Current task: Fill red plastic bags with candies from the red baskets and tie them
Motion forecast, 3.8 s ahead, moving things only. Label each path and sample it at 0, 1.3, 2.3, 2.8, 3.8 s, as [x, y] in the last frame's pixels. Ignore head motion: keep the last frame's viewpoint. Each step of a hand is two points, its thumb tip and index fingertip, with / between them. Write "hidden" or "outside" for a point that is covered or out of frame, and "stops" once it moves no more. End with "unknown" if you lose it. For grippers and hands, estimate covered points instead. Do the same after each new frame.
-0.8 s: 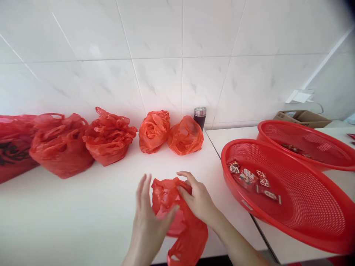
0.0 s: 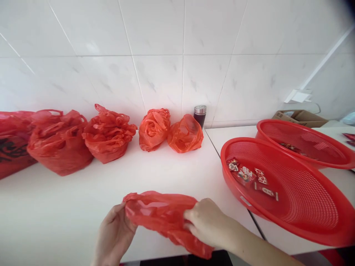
red plastic bag: [166, 218] [172, 192] [174, 197] [173, 201] [190, 211]
handful of wrapped candies: [246, 173] [246, 173] [246, 173] [246, 173] [236, 169]
left hand: [131, 205]/[130, 200] [148, 194]/[151, 183] [144, 209]/[152, 183] [149, 200]/[151, 185] [165, 202]/[167, 188]
right hand: [183, 220]/[182, 225] [224, 198]/[217, 194] [187, 178]/[185, 158] [207, 191]/[200, 167] [232, 176]/[227, 163]

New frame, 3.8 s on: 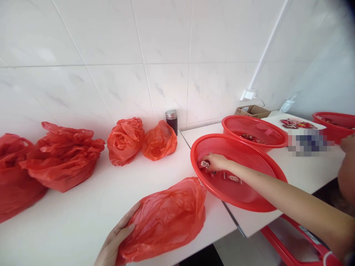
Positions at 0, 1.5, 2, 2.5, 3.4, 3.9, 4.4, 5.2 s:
red plastic bag: [165, 220] [159, 216] [156, 212] [156, 213] [152, 215] [115, 229] [100, 254] [96, 240]
handful of wrapped candies: [209, 166] [211, 167] [161, 196] [168, 205] [168, 205] [133, 220] hidden hidden
red and white wrapped candy: [234, 178] [234, 178] [234, 178] [234, 178] [150, 223] hidden hidden hidden
left hand: [135, 219]/[141, 203] [133, 223]/[136, 206] [145, 223]/[136, 198] [132, 226]/[119, 202] [120, 233]/[120, 236] [42, 241]/[46, 213] unknown
right hand: [206, 173]/[202, 162] [210, 170]/[205, 163] [159, 205]/[163, 192] [200, 168]/[196, 158] [155, 215]/[150, 204] [176, 165]/[167, 158] [164, 169]/[151, 156] [115, 217]/[114, 221]

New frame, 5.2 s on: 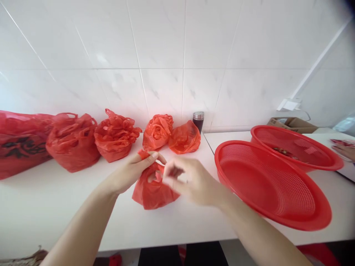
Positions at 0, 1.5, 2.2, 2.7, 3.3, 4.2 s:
red plastic bag: [154, 188] [160, 184] [163, 172] [163, 172] [154, 181] outside
left hand: [160, 156]/[163, 171] [144, 175]/[147, 178] [148, 171]/[151, 170] [149, 169]/[150, 173] [133, 186]/[134, 200] outside
right hand: [167, 177]/[167, 179] [168, 165]/[170, 165] [172, 159]/[174, 158] [177, 157]/[178, 158] [172, 167]/[173, 170] [173, 175]/[176, 175]

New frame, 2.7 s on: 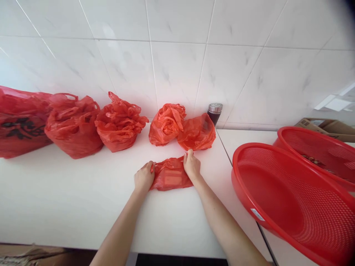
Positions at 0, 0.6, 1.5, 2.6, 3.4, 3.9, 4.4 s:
red plastic bag: [170, 174] [160, 190] outside [15, 196] stops
red plastic bag: hidden hidden hidden hidden [195, 191] [199, 229] [198, 231]
round orange-red plastic bag: [197, 132] [197, 132] [197, 132] [196, 135] [187, 156] [192, 145] [196, 134]
left hand: [154, 165]/[155, 169] [135, 192]/[136, 207] outside [96, 175]/[97, 160] [183, 162]/[180, 154] unknown
right hand: [186, 154]/[187, 155] [180, 169]/[182, 171] [181, 177]/[184, 176] [193, 150]/[194, 143] [212, 212]/[207, 209] [212, 210]/[206, 212] [209, 212]/[203, 214]

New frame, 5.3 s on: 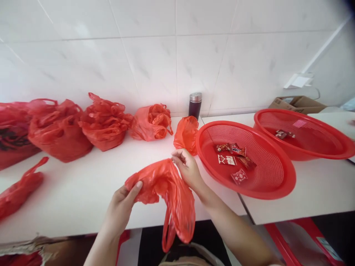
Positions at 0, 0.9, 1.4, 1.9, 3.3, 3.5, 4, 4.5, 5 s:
red plastic bag: [169, 194] [168, 177] [162, 194] [132, 212] [193, 211] [187, 207] [184, 211] [175, 202] [173, 202]
handful of wrapped candies: [227, 154] [227, 154] [227, 154] [227, 154] [225, 154] [226, 151] [185, 185] [175, 192] [175, 192]
few red candy packets: [242, 171] [242, 171] [242, 171] [242, 171] [242, 171] [242, 171] [242, 171] [242, 171] [232, 161]
left hand: [145, 182]/[150, 181] [130, 193]/[129, 189] [141, 187]/[141, 178] [125, 203]/[126, 202] [153, 206]/[154, 191] [152, 197]/[150, 178] [157, 192]/[152, 171] [154, 193]/[151, 174] [150, 194]/[147, 178]

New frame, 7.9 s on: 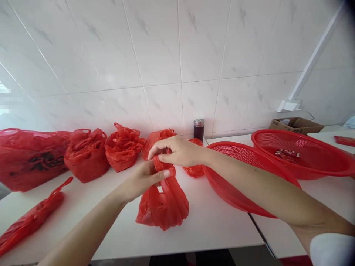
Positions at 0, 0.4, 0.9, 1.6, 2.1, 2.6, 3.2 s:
red plastic bag: [164, 201] [158, 191] [156, 202] [160, 202] [162, 197] [167, 197] [165, 202]
left hand: [167, 169]/[164, 173] [156, 156]/[162, 156] [160, 176]/[162, 178] [151, 187]/[151, 199] [147, 193]/[151, 201] [150, 192]/[152, 192] [142, 212]/[145, 224]
right hand: [161, 157]/[149, 157] [164, 160]/[167, 164] [160, 182]/[157, 176] [174, 167]/[173, 172] [176, 170]/[173, 172] [180, 173]/[179, 173] [184, 171]/[181, 173]

